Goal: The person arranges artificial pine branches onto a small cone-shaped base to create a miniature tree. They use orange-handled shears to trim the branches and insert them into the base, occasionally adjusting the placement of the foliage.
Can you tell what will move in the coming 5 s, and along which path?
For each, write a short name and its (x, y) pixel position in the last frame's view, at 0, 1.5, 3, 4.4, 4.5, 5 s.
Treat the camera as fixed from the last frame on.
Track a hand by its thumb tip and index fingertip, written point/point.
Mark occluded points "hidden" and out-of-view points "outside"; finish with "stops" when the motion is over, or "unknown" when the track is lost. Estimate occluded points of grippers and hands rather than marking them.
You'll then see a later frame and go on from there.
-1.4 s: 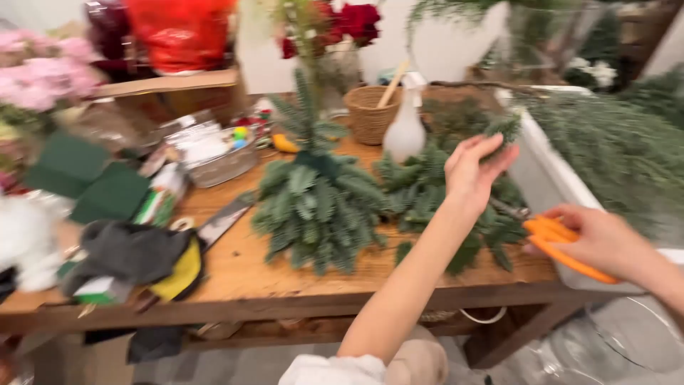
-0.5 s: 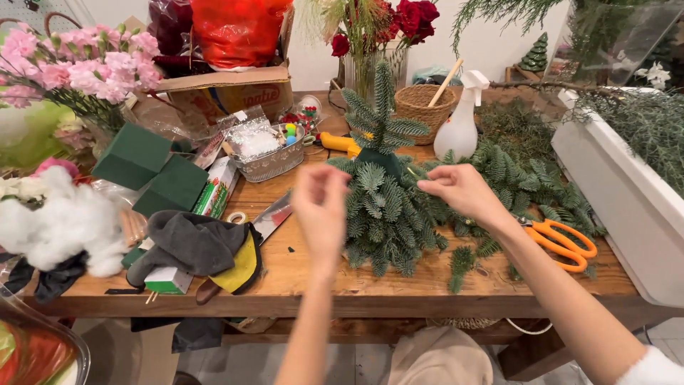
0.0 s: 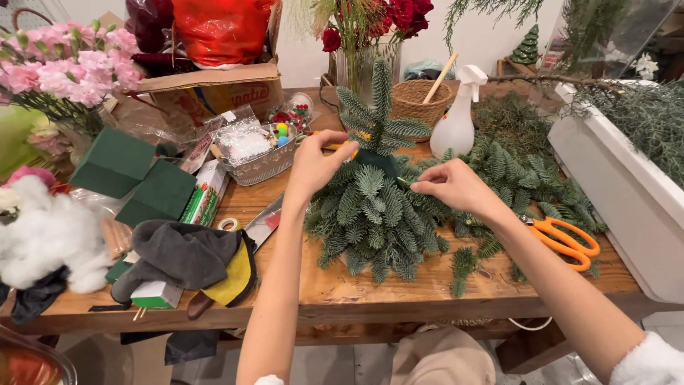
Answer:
left hand: (361, 146)/(351, 137) (379, 157)/(363, 150) (322, 274)/(312, 264) (275, 229)/(285, 234) (275, 227)/(288, 232) (289, 216)/(282, 213)
right hand: (413, 191)/(414, 187) (403, 182)/(407, 171) (471, 206)/(445, 217) (458, 194)/(442, 211) (459, 197)/(444, 214) (456, 275)/(458, 253)

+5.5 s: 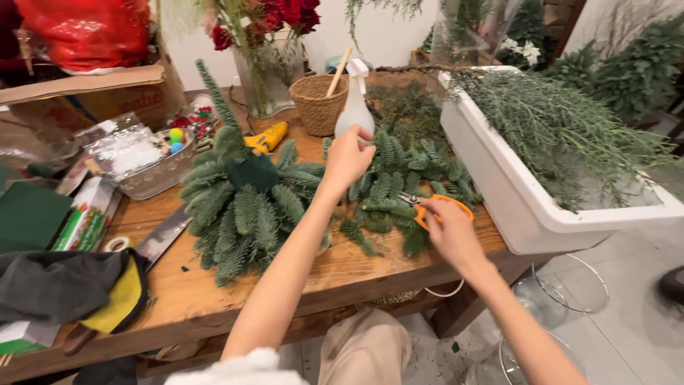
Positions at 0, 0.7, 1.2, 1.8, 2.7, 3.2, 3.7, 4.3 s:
orange-handled shears: (436, 210) (481, 208) (491, 231) (491, 231) (482, 231) (500, 237) (507, 247) (500, 248)
large fir branch: (387, 155) (397, 116) (396, 152) (395, 149) (378, 155) stops
left hand: (374, 149)/(370, 141) (380, 107)/(364, 92) (372, 148)/(382, 120) (405, 173)/(400, 152) (418, 144)/(416, 138) (426, 223)/(410, 205) (426, 214)/(417, 201) (420, 178)/(436, 156)
right hand: (426, 215)/(420, 205) (476, 217)/(487, 194) (485, 227)/(481, 230) (484, 229)/(484, 228) (467, 217)/(468, 209) (488, 215)/(482, 224) (496, 222)/(488, 247) (487, 224)/(486, 241)

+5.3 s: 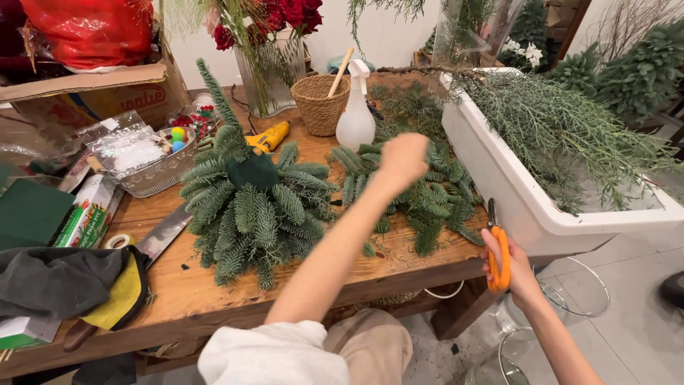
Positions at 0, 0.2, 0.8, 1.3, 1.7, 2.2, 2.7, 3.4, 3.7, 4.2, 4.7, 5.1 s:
orange-handled shears: (497, 251) (496, 252) (498, 252) (495, 252) (495, 252) (495, 252) (493, 251) (493, 253) (491, 252) (484, 227) (444, 166) (455, 159)
small fir sprig: hidden hidden hidden hidden hidden hidden hidden hidden (376, 146) (384, 141) (408, 138) (415, 142)
large fir branch: (393, 171) (422, 173) stops
forked fir branch: (358, 171) (358, 171) (368, 173) (373, 170) (370, 170) (362, 165) (347, 173) (345, 164) (351, 171) stops
left hand: (416, 162)/(423, 158) (453, 188)/(464, 188) (362, 156)/(338, 159) (383, 152)/(358, 138) (382, 145)/(357, 133) (377, 140)/(356, 133) (394, 203)/(397, 189) (367, 193)/(368, 178) (368, 157)/(363, 142) (388, 160)/(376, 137) (426, 141)/(394, 140) (403, 144)/(397, 161)
right hand: (483, 229)/(483, 246) (482, 230)/(483, 246) (484, 232)/(483, 241) (479, 230)/(483, 242) (479, 232)/(482, 243) (479, 232)/(484, 241) (476, 232)/(482, 241) (476, 234)/(482, 242) (474, 234)/(482, 242) (466, 210)/(473, 213) (419, 164)/(439, 144) (433, 152)/(453, 137)

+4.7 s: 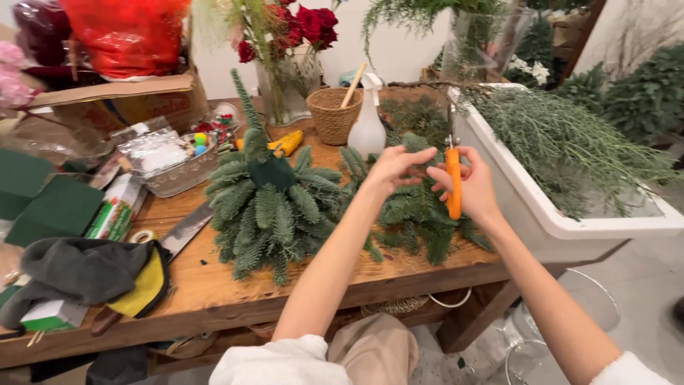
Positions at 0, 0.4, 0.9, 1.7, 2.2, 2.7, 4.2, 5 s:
orange-handled shears: (453, 173) (460, 169) (502, 160) (605, 175) (651, 200) (641, 202) (663, 201) (540, 163)
small fir sprig: (419, 147) (425, 151) (420, 122) (513, 114) (544, 140) (540, 143) (556, 153) (483, 154)
left hand: (436, 149)/(405, 149) (414, 152)/(408, 169) (428, 117)/(409, 125) (514, 122)/(513, 119) (539, 147)/(541, 144) (535, 150)/(536, 144) (560, 156)/(537, 143) (482, 161)/(481, 154)
right hand: (429, 170)/(449, 152) (443, 160)/(462, 146) (470, 153)/(487, 143) (548, 185)/(581, 164) (582, 203)/(622, 188) (576, 202)/(609, 197) (598, 196)/(613, 208) (504, 158)/(519, 150)

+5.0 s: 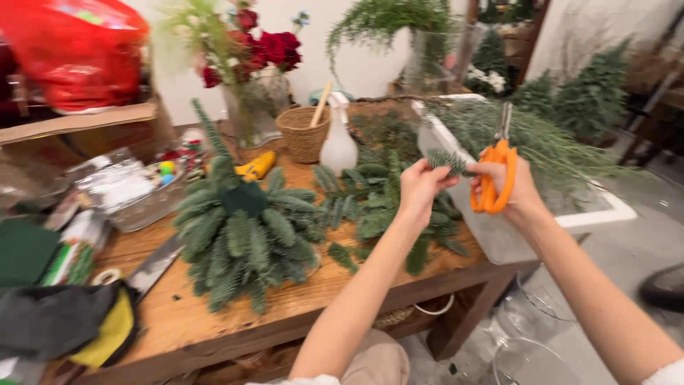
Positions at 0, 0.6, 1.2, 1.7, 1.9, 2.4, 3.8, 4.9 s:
orange-handled shears: (496, 169) (369, 201) (342, 220) (320, 240) stops
small fir sprig: (447, 163) (360, 211) (303, 246) (211, 232) (218, 229) hidden hidden (220, 230)
left hand: (447, 169)/(445, 162) (360, 227)/(342, 220) (329, 244)/(327, 233) (213, 224)/(208, 220) (216, 223)/(216, 218) (220, 223)/(217, 215) (225, 214)/(227, 214) (222, 231)/(220, 232)
right hand: (466, 165)/(479, 157) (368, 196)/(380, 187) (350, 217)/(363, 206) (310, 192)/(323, 192) (243, 180)/(257, 162) (218, 188)/(234, 171) (230, 191)/(228, 176) (214, 213)/(237, 172)

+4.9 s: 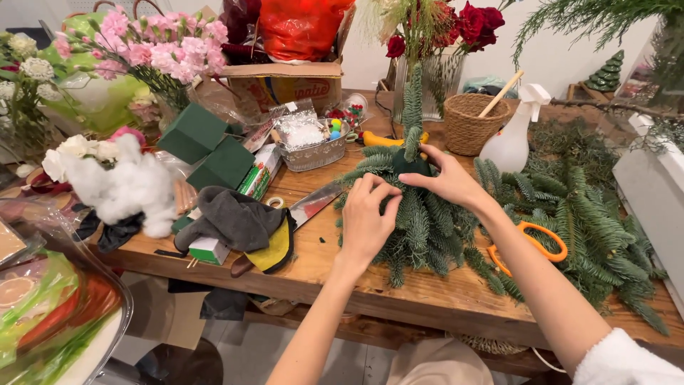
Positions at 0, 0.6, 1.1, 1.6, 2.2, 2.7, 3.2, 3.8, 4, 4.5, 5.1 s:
orange-handled shears: (524, 245) (524, 245) (521, 246) (581, 233) (669, 274) (677, 297) stops
large fir branch: (582, 216) (582, 216) (582, 216) (582, 216) (592, 220) (599, 215) (551, 184) (578, 197) (576, 187) (556, 192) (581, 208)
left hand: (398, 197)/(396, 198) (340, 173)/(349, 161) (406, 190)/(405, 181) (489, 215)/(496, 206) (583, 241)/(560, 229) (590, 235)/(580, 214) (517, 158)/(513, 160) (561, 161)/(541, 165) (554, 159)/(539, 162) (532, 173)/(506, 164) (560, 223)/(564, 190)
right hand: (398, 179)/(420, 145) (471, 170)/(467, 157) (527, 261)/(535, 238) (588, 244)/(588, 221) (627, 284)/(635, 268) (632, 299)/(643, 283) (641, 298)/(647, 282) (641, 298)/(647, 282) stops

